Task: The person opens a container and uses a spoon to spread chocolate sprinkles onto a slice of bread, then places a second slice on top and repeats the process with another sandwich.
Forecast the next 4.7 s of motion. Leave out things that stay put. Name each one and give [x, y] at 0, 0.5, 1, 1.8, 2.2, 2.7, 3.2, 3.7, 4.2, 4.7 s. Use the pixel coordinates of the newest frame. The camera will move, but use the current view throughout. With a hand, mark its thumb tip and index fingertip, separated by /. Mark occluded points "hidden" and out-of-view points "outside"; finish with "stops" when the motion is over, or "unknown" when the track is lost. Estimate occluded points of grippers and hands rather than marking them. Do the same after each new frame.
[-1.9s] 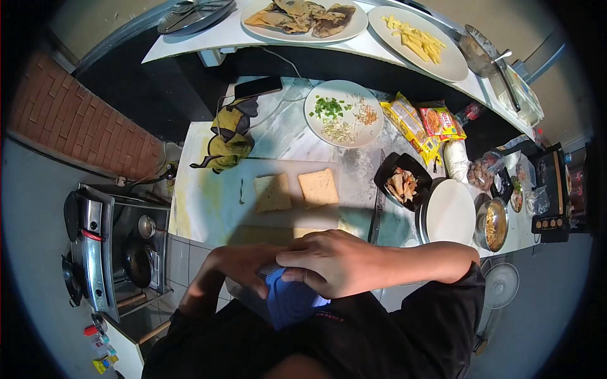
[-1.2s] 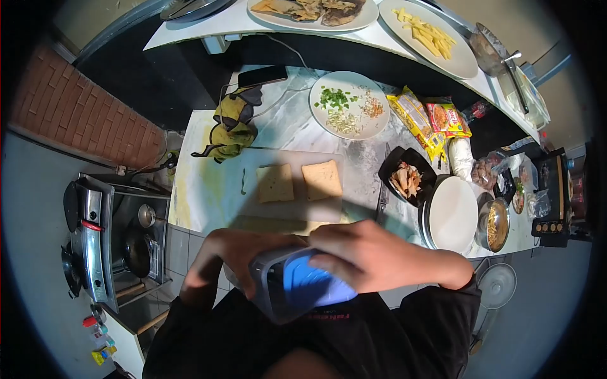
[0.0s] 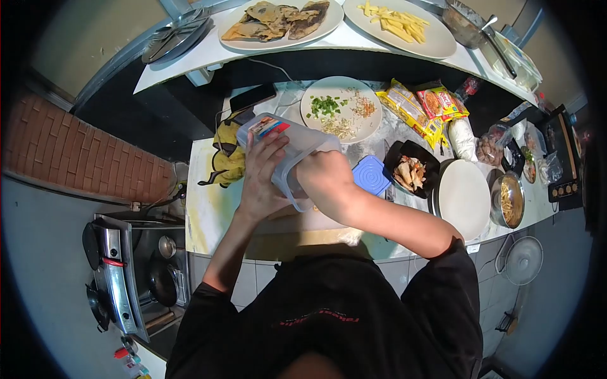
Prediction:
metal spoon: [290, 172] [294, 161] [297, 152] [305, 161] [311, 160] [322, 163] [341, 187] [335, 193] [331, 194] [327, 199]
left hand: [310, 190]/[285, 147] [313, 175]/[291, 130] [305, 172]/[280, 134] [310, 177]/[287, 145] [304, 173]/[275, 140] [302, 169]/[271, 137] [295, 161]/[259, 134] [290, 162]/[254, 134] stops
right hand: [307, 178]/[305, 172] [313, 162]/[312, 154] [309, 161]/[308, 159] [315, 163]/[309, 167] [333, 168]/[328, 173] [347, 173]/[342, 179] [361, 193]/[357, 201] [350, 203]/[352, 202] [344, 209]/[346, 208] [338, 212]/[340, 213]

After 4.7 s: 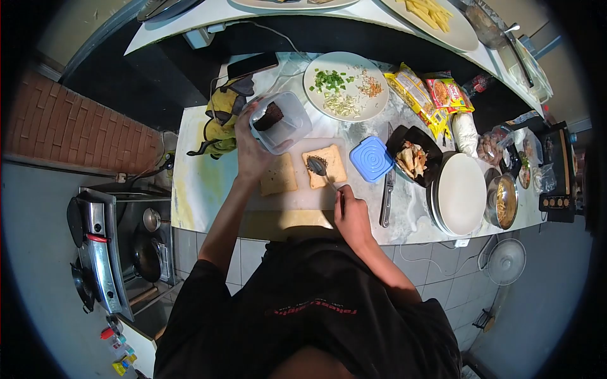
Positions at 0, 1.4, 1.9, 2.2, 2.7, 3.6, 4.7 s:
clear plastic container: [280, 122] [281, 122] [277, 123] [272, 122] [272, 121] [274, 124] [290, 134]
metal spoon: [327, 178] [329, 173] [330, 166] [335, 149] [334, 154] [339, 161] [317, 149]
left hand: [289, 137]/[253, 104] [288, 136]/[251, 104] [285, 137]/[248, 104] [283, 136]/[245, 103] [283, 136]/[244, 103] [284, 139]/[248, 106] [299, 152]/[268, 111]
right hand: [338, 193]/[340, 194] [338, 189]/[339, 188] [344, 182]/[345, 180] [361, 163]/[359, 153] [368, 170]/[355, 157] [360, 173]/[355, 176] [344, 178]/[346, 174]

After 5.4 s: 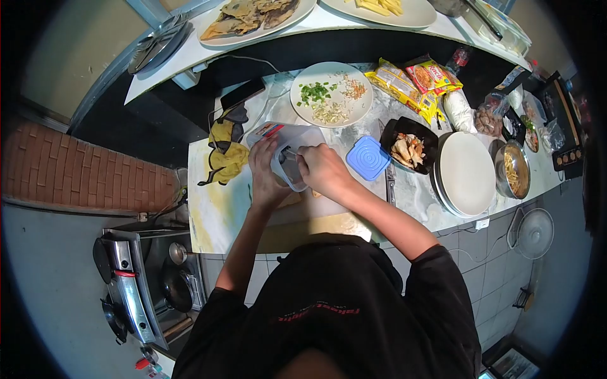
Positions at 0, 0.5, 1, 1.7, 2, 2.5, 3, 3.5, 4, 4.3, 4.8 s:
clear plastic container: [286, 150] [288, 154] [260, 145] [260, 145] [259, 145] [257, 146] [258, 145] [281, 156] [288, 156] stops
metal spoon: [293, 155] [305, 156] [334, 169] [339, 181] [340, 181] [332, 190] [329, 191] [292, 161] [289, 164] [295, 161] [309, 161]
left hand: [302, 171]/[274, 139] [299, 169]/[261, 135] [271, 157]/[233, 132] [268, 156]/[232, 132] [271, 158]/[232, 133] [270, 159]/[230, 135] [270, 159]/[230, 135] [294, 174]/[256, 145] [300, 176]/[273, 154] [298, 176]/[269, 148] [297, 174]/[263, 143]
right hand: [302, 160]/[300, 155] [333, 159]/[327, 165] [360, 170]/[356, 177] [359, 188]/[360, 188] [358, 194]/[360, 192] [347, 203]/[351, 206] [344, 202]/[347, 204] [323, 188]/[323, 183] [296, 171]/[296, 167] [315, 164]/[310, 167] [335, 164]/[333, 168]

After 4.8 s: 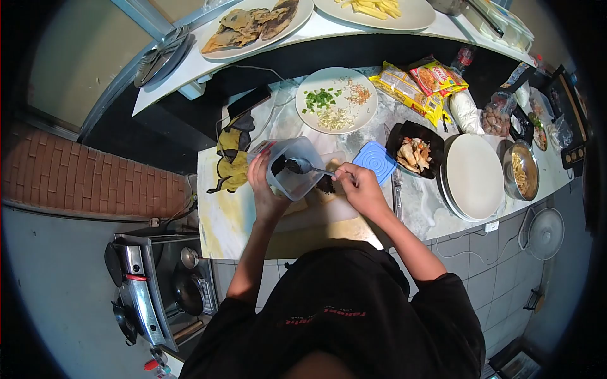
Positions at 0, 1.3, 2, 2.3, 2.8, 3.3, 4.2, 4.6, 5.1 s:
clear plastic container: [291, 168] [275, 159] [275, 160] [276, 162] [289, 165] [287, 173] [271, 167] [295, 168] [294, 169]
metal spoon: [313, 169] [349, 175] [345, 178] [342, 171] [320, 175] [297, 178] [352, 181] [308, 173] [298, 172]
left hand: [302, 181]/[267, 152] [282, 170]/[250, 145] [283, 171]/[248, 146] [286, 174]/[250, 148] [306, 189]/[275, 167] [300, 188]/[262, 163] [281, 178]/[241, 157] [306, 185]/[274, 158] [305, 187]/[277, 162]
right hand: [338, 171]/[337, 175] [372, 180]/[367, 184] [361, 184]/[363, 187] [363, 188]/[363, 192] [305, 186]/[304, 179] [328, 180]/[323, 184] [374, 208]/[373, 198] [325, 192]/[326, 182] [311, 175]/[311, 176]

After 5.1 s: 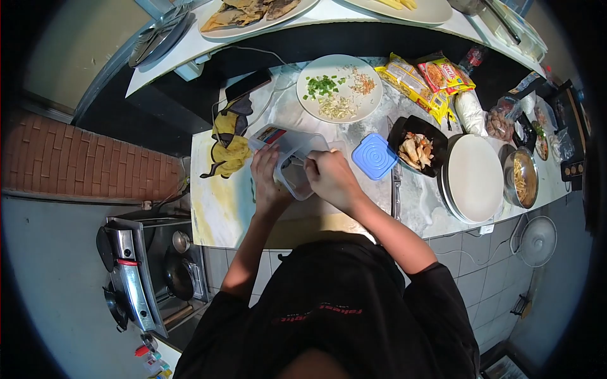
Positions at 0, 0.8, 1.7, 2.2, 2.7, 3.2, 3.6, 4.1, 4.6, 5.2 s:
clear plastic container: [292, 158] [287, 158] [275, 153] [276, 151] [273, 149] [273, 147] [271, 131] [250, 118] stops
metal spoon: [297, 161] [322, 164] [352, 176] [340, 163] [273, 149] [268, 139] [268, 130] hidden hidden hidden
slice of white bread: [326, 177] [326, 177] [326, 177] [326, 177] [326, 177] [326, 177] [326, 177] [326, 177] [314, 171] [321, 167]
left hand: [303, 177]/[276, 150] [294, 171]/[260, 141] [283, 165]/[246, 139] [284, 165]/[247, 138] [287, 165]/[243, 137] [291, 162]/[247, 129] [287, 151]/[247, 114] [260, 129]/[227, 116] [297, 172]/[304, 155] [303, 164]/[303, 160]
right hand: [311, 165]/[310, 166] [351, 170]/[347, 177] [368, 188]/[372, 190] [364, 184]/[364, 184] [294, 162]/[290, 151] [285, 140]/[280, 134] [286, 133]/[284, 120] [350, 171]/[352, 164] [346, 174]/[349, 167] [323, 196]/[326, 192]

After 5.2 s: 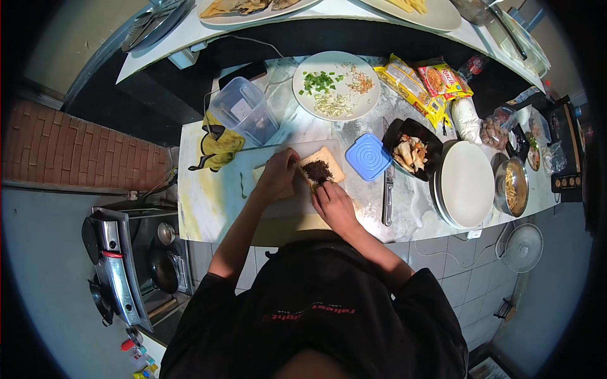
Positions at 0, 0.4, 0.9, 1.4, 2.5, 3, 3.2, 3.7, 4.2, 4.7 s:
slice of white bread: [321, 169] [321, 169] [322, 169] [323, 170] [322, 170] [321, 172] [320, 172] [312, 176] stops
left hand: [295, 160]/[295, 156] [300, 166]/[299, 158] [303, 169]/[300, 162] [299, 168]/[299, 163] [299, 168]/[298, 163] [300, 180]/[291, 167] [312, 204]/[300, 184] [316, 189]/[305, 172] [310, 180]/[308, 171] [303, 172]/[302, 167]
right hand: [314, 194]/[319, 191] [320, 193]/[323, 187] [321, 194]/[316, 175] [314, 191]/[309, 170] [321, 194]/[314, 174] [339, 180]/[337, 168] [346, 169]/[344, 162] [336, 166]/[339, 159] [335, 169]/[337, 160] [328, 173]/[326, 160]

